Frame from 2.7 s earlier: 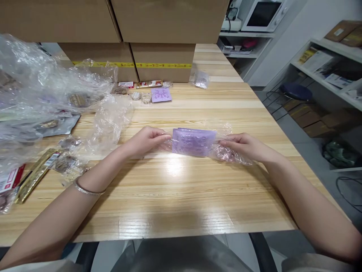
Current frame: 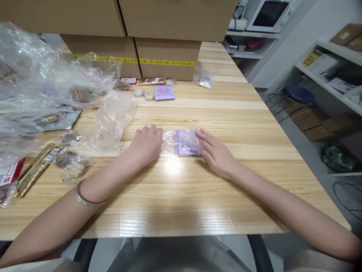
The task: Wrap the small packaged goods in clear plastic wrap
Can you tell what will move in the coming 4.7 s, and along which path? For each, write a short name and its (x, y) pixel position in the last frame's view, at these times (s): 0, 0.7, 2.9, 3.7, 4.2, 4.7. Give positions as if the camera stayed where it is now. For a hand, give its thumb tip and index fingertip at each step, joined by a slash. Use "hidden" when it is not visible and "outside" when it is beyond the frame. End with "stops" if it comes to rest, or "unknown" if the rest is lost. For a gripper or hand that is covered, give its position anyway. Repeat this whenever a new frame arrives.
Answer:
purple packet: (189, 142) (190, 142) (203, 71) stops
clear plastic wrap sheet: (184, 142) (189, 141) (203, 71) stops
clear plastic wrap sheet: (113, 121) (113, 121) (166, 147) (164, 157) (158, 154) (189, 155)
left hand: (157, 143)/(161, 134) (198, 161)/(197, 139) (163, 114)/(162, 104) (161, 107)/(154, 144) (155, 110)/(156, 126) (146, 125)/(145, 133)
right hand: (198, 152)/(191, 140) (194, 160)/(197, 127) (202, 103)/(191, 104) (217, 115)/(206, 103) (208, 123)/(207, 121) (220, 95)/(226, 80)

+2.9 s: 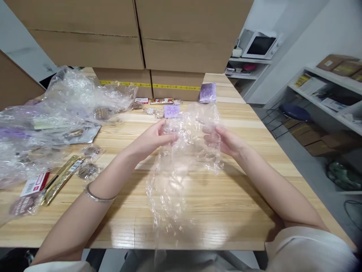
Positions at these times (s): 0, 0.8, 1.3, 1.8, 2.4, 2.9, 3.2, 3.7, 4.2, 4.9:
purple packet: (171, 111) (171, 111) (171, 111) (171, 111) (171, 111) (163, 108) (157, 106) (156, 109) (188, 164) (191, 169)
clear plastic wrap sheet: (182, 162) (182, 171) (175, 168) (198, 170) (192, 172) (180, 173) stops
small clear-wrapped beige snack: (159, 113) (159, 113) (159, 113) (159, 113) (159, 113) (159, 113) (156, 113) (149, 111) (175, 155) hidden
left hand: (180, 135)/(177, 126) (179, 130)/(172, 160) (171, 130)/(171, 143) (160, 141)/(158, 148) (192, 179)/(193, 160) (190, 179)/(192, 160) (190, 180)/(192, 160) (190, 179)/(193, 161) (174, 151)/(184, 148) (187, 183)/(193, 157)
right hand: (212, 127)/(200, 125) (223, 135)/(212, 124) (215, 141)/(214, 139) (223, 115)/(229, 103) (190, 110)/(190, 113) unknown

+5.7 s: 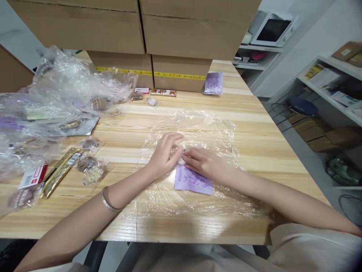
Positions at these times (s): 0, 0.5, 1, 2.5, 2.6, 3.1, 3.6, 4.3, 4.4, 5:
purple packet: (194, 179) (192, 177) (193, 177) (196, 177) (197, 177) (197, 175) (197, 175) (196, 174) (196, 173) (200, 151)
clear plastic wrap sheet: (195, 168) (195, 168) (195, 168) (191, 155) (191, 155) (191, 151) (191, 150) (194, 152) (194, 151) (199, 140)
small clear-wrapped beige snack: hidden (186, 157) hidden hidden hidden (179, 171) (179, 169) (179, 159) (179, 157) (180, 148)
small clear-wrapped candy: (186, 153) (197, 153) hidden (200, 169) (200, 169) (196, 174) (203, 171) hidden hidden hidden
left hand: (183, 149)/(185, 140) (193, 164)/(195, 144) (202, 158)/(207, 146) (179, 189)/(189, 176) (180, 180)/(189, 180) (172, 164)/(177, 164) (187, 195)/(201, 183) (169, 176)/(189, 165) (167, 173)/(187, 163) (169, 149)/(165, 157)
right hand: (186, 166)/(180, 162) (209, 207)/(196, 189) (213, 196)/(203, 189) (204, 170)/(210, 177) (205, 169)/(213, 178) (205, 165)/(213, 170) (207, 164)/(210, 168) (211, 185)/(199, 170) (215, 181)/(202, 168) (223, 154)/(216, 160)

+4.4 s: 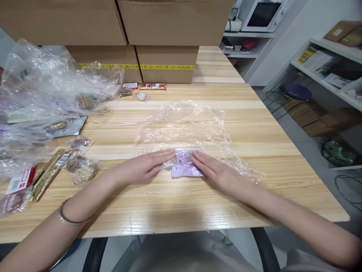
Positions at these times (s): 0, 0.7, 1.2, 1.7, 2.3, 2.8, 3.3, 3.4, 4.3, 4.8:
purple packet: (188, 163) (190, 141) (187, 140) (187, 141) (193, 152) (190, 142) (191, 141) (191, 140) (192, 138) (197, 141)
clear plastic wrap sheet: (184, 141) (188, 130) (190, 130) (191, 131) (191, 146) (191, 141) (191, 141) (191, 140) (200, 138) (202, 137)
small clear-wrapped beige snack: (170, 149) (170, 140) (168, 139) hidden hidden hidden (171, 140) (172, 139) hidden hidden
left hand: (159, 166)/(178, 155) (158, 141)/(157, 150) (157, 147)/(159, 133) (162, 147)/(168, 145) (162, 150)/(163, 141) (156, 148)/(164, 148) (150, 139)/(150, 141) (151, 139)/(151, 133) (190, 156)/(186, 136) (183, 146)/(191, 138)
right hand: (208, 170)/(193, 157) (213, 142)/(208, 149) (235, 136)/(234, 123) (204, 145)/(195, 141) (221, 145)/(220, 139) (224, 141)/(216, 144) unknown

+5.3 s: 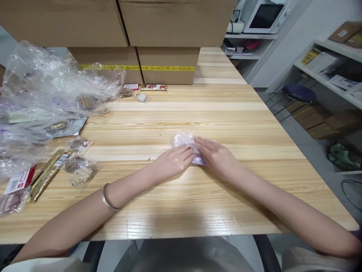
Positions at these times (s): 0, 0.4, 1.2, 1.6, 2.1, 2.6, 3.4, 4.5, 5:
purple packet: (193, 150) (199, 152) (201, 93) (202, 72) stops
clear plastic wrap sheet: (190, 147) (198, 150) (201, 91) (202, 72) stops
clear plastic wrap sheet: (38, 73) (38, 73) (38, 73) (38, 73) (57, 90) (180, 130) (188, 144) hidden (207, 138)
small white wrapped snack: (142, 97) (142, 97) (142, 97) (142, 97) (142, 97) (142, 97) (142, 97) (145, 102) (153, 110)
clear-wrapped brown cookie: (85, 103) (85, 103) (85, 103) hidden hidden hidden (159, 122) (165, 119) (165, 119)
left hand: (190, 160)/(195, 157) (188, 152)/(191, 145) (169, 130)/(170, 128) (96, 94)/(93, 76) (96, 99)/(87, 98) (96, 91)/(119, 89) (166, 126)/(162, 130) (156, 106)/(148, 90) (160, 115)/(155, 108)
right hand: (202, 154)/(191, 146) (204, 163)/(193, 143) unknown

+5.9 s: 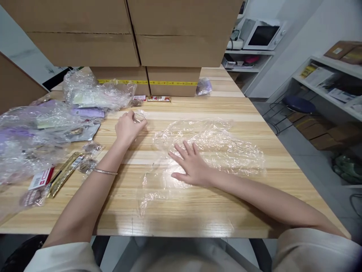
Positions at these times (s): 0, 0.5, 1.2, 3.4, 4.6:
clear plastic wrap sheet: (201, 155) (190, 163) (181, 159) (181, 142) (186, 135)
small white wrapped snack: (138, 116) (160, 127) (193, 142) (193, 142) (188, 142)
clear-wrapped brown cookie: (137, 120) (158, 133) (186, 150) (186, 150) hidden
left hand: (147, 119)/(140, 117) (214, 152)/(205, 142) (165, 112)/(167, 110) (158, 167)/(161, 168) (177, 153)/(187, 138)
right hand: (171, 176)/(169, 152) (172, 190)/(170, 182) (199, 159)/(204, 142) (224, 164)/(217, 163) (196, 157)/(189, 139)

